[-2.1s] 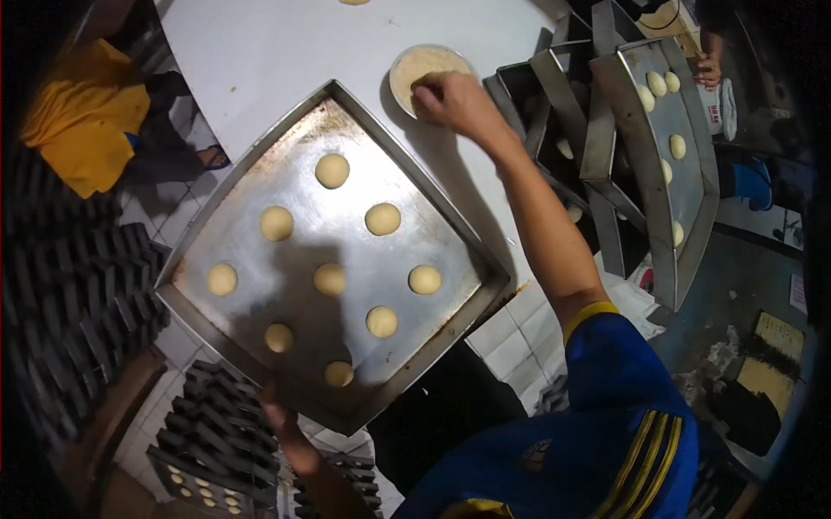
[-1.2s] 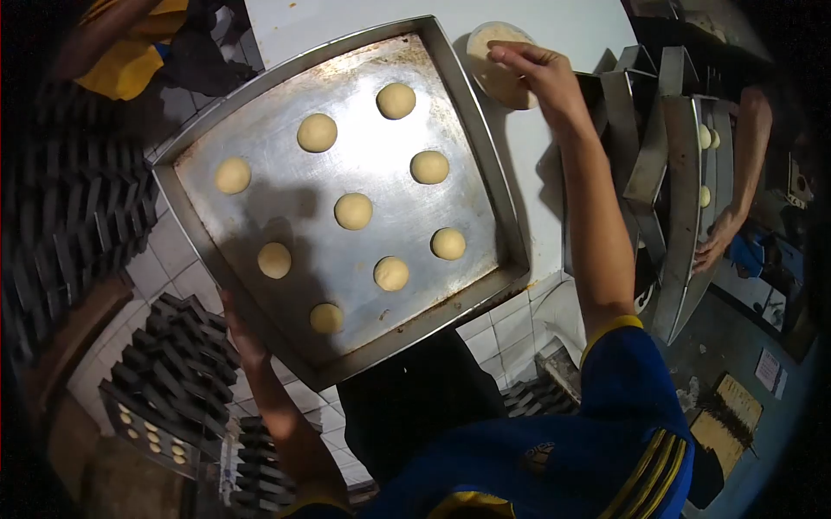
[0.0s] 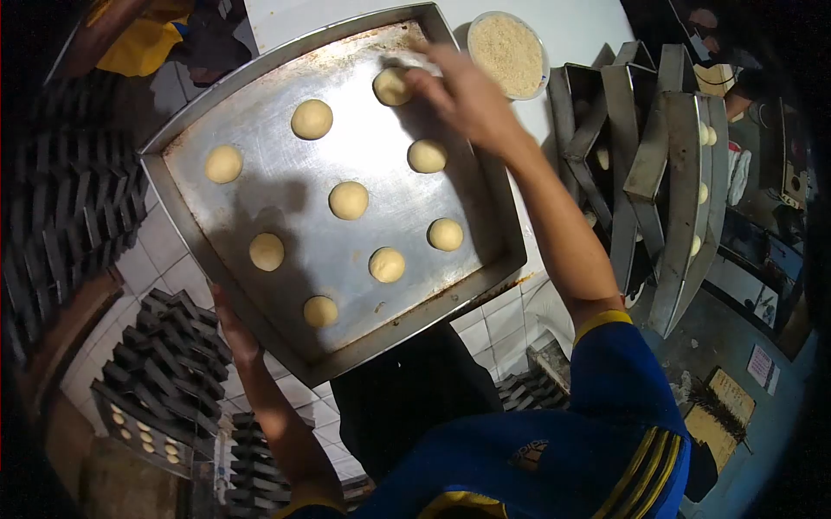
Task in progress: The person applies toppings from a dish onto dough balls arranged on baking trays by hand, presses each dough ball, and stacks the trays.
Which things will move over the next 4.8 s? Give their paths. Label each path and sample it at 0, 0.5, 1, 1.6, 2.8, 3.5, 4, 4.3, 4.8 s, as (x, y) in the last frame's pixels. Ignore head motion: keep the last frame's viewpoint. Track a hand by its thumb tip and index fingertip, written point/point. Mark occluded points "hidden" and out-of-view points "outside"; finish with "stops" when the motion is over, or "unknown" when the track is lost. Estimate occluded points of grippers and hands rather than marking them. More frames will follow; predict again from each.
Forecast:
right hand: (420, 77)/(417, 50) (496, 48)/(496, 41) (320, 121)/(315, 111) (347, 110)/(339, 69) (366, 217)/(342, 205) (512, 62)/(515, 54) (496, 104)/(493, 98) (440, 161)/(437, 151) (419, 195)/(425, 147)

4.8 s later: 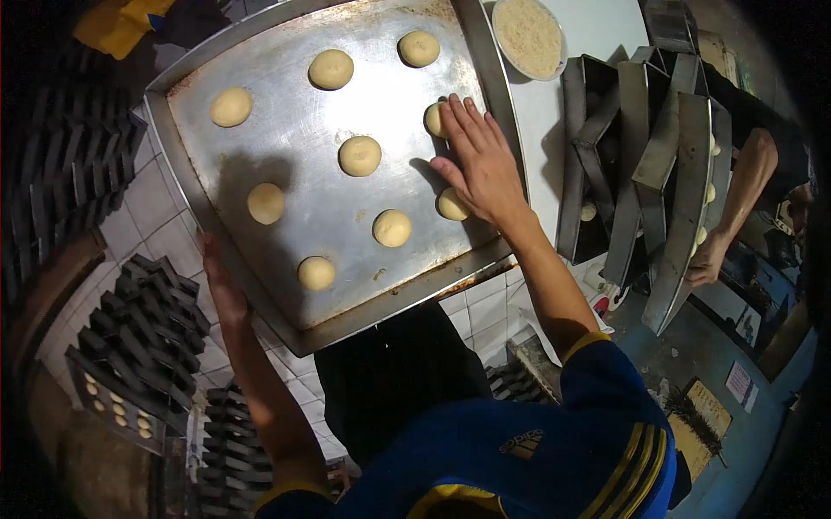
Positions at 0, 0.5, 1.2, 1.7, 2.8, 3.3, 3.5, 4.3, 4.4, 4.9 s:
square metal baking tray with dough balls: (351, 154) (350, 154) (326, 175) (322, 176) (325, 171) (322, 171) (322, 171) (334, 165) (336, 164) (350, 155)
left hand: (204, 238)/(212, 223) (201, 241)/(212, 224) (206, 232)/(213, 206) (207, 232)/(213, 203) (205, 230)/(214, 204) stops
right hand: (438, 156)/(450, 108) (536, 44)/(539, 35) (339, 160)/(334, 148) (276, 228)/(261, 212) (482, 22)/(480, 17) (219, 112)/(212, 103) (222, 124)/(214, 110) outside outside (537, 17)/(536, 13)

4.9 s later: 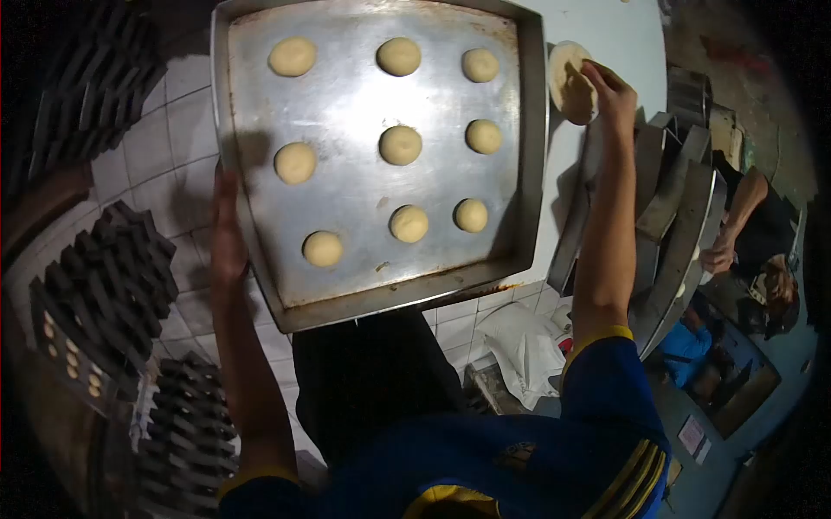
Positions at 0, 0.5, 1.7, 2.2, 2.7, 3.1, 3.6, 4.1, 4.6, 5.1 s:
right hand: (587, 67)/(585, 63) (337, 264)/(326, 250) (569, 84)/(574, 74) (587, 88)/(592, 86) (423, 235)/(414, 226) (426, 248)/(409, 224) (468, 216)/(455, 178) (573, 77)/(577, 70) (541, 193)/(537, 188) (482, 228)/(483, 214)

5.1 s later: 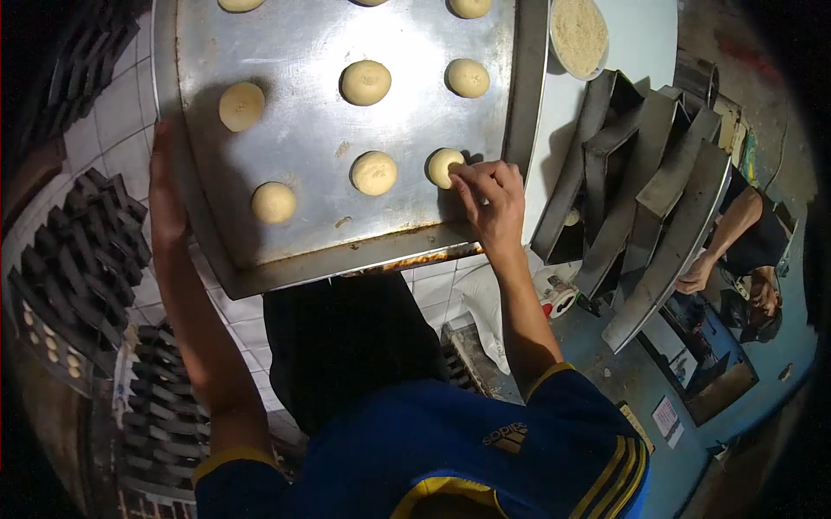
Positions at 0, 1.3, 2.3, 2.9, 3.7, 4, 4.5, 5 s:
square metal baking tray with dough balls: (353, 86) (228, 167) (48, 357) stops
square metal baking tray with dough balls: (158, 496) (158, 496) (158, 496) (158, 496) (182, 516) (144, 482) (190, 158) (324, 98)
left hand: (157, 130)/(174, 119) (170, 349)/(185, 326) (92, 401)/(87, 390) (212, 488)/(212, 478) (233, 493)/(233, 499) (225, 489)/(225, 487) (170, 380)/(154, 355) (218, 289)/(206, 254)
right hand: (460, 183)/(461, 167) (618, 279)/(620, 223) unknown

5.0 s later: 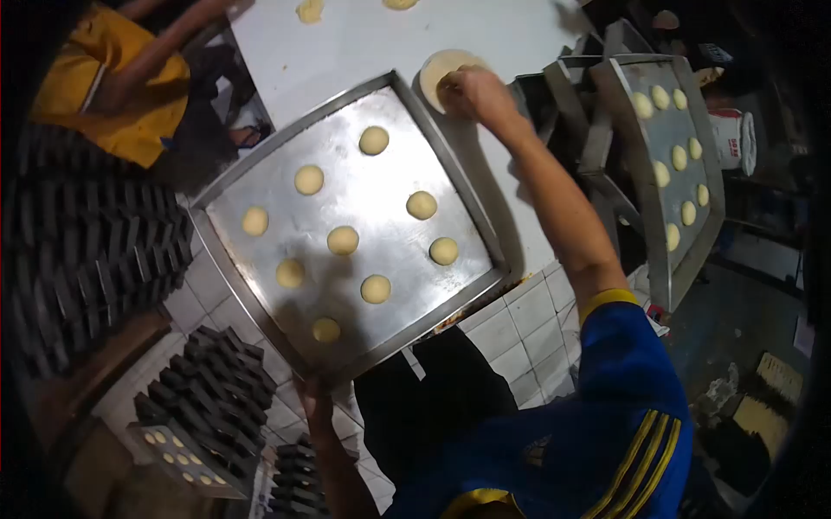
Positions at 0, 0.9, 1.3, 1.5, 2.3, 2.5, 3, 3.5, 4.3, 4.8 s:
square metal baking tray with dough balls: (345, 234) (358, 237) (364, 235) (359, 237) (356, 236) (356, 237) (364, 236) (365, 236) (357, 237) (357, 238)
left hand: (314, 375)/(304, 357) (280, 351)/(286, 340) (283, 355)/(284, 351) (281, 348)/(290, 335) (273, 341)/(281, 326) (278, 342)/(284, 328) (279, 347)/(282, 341) (281, 347)/(283, 342) (278, 342)/(288, 328) (278, 343)/(285, 327)
right hand: (451, 93)/(448, 86) (334, 251)/(327, 243) (348, 265)/(328, 249) (362, 212)/(351, 189) (452, 84)/(454, 78) (375, 128)/(377, 122) (303, 191)/(294, 187) (301, 206)/(288, 180) (443, 87)/(447, 80) (367, 141)/(366, 133)

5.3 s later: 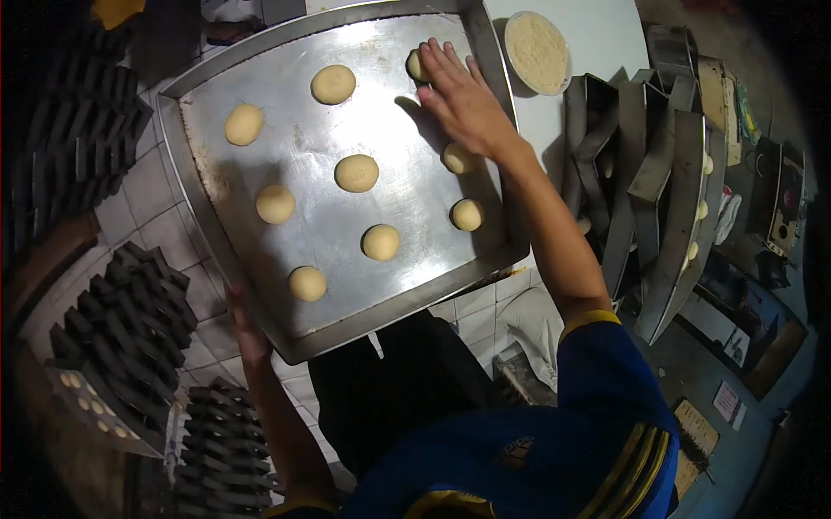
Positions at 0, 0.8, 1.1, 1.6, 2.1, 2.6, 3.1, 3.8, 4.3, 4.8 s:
square metal baking tray with dough balls: (351, 173) (355, 173) (345, 176) (319, 193) (335, 184) (342, 179) (338, 181) (333, 183) (347, 176) (336, 188)
left hand: (229, 291)/(235, 270) (238, 288)/(236, 275) (237, 281)/(238, 267) (231, 281)/(238, 256) (236, 281)/(240, 262) (236, 280)/(234, 263) (235, 281)/(239, 265) (235, 282)/(238, 262) (235, 284)/(237, 268) (234, 278)/(247, 257)
right hand: (421, 92)/(428, 51) (544, 35)/(541, 35) (321, 148)/(317, 143) (273, 233)/(260, 217) (476, 56)/(486, 33) (543, 40)/(548, 40) (242, 135)/(237, 126) (367, 60)/(366, 27) (530, 51)/(532, 46) (377, 238)/(371, 232)

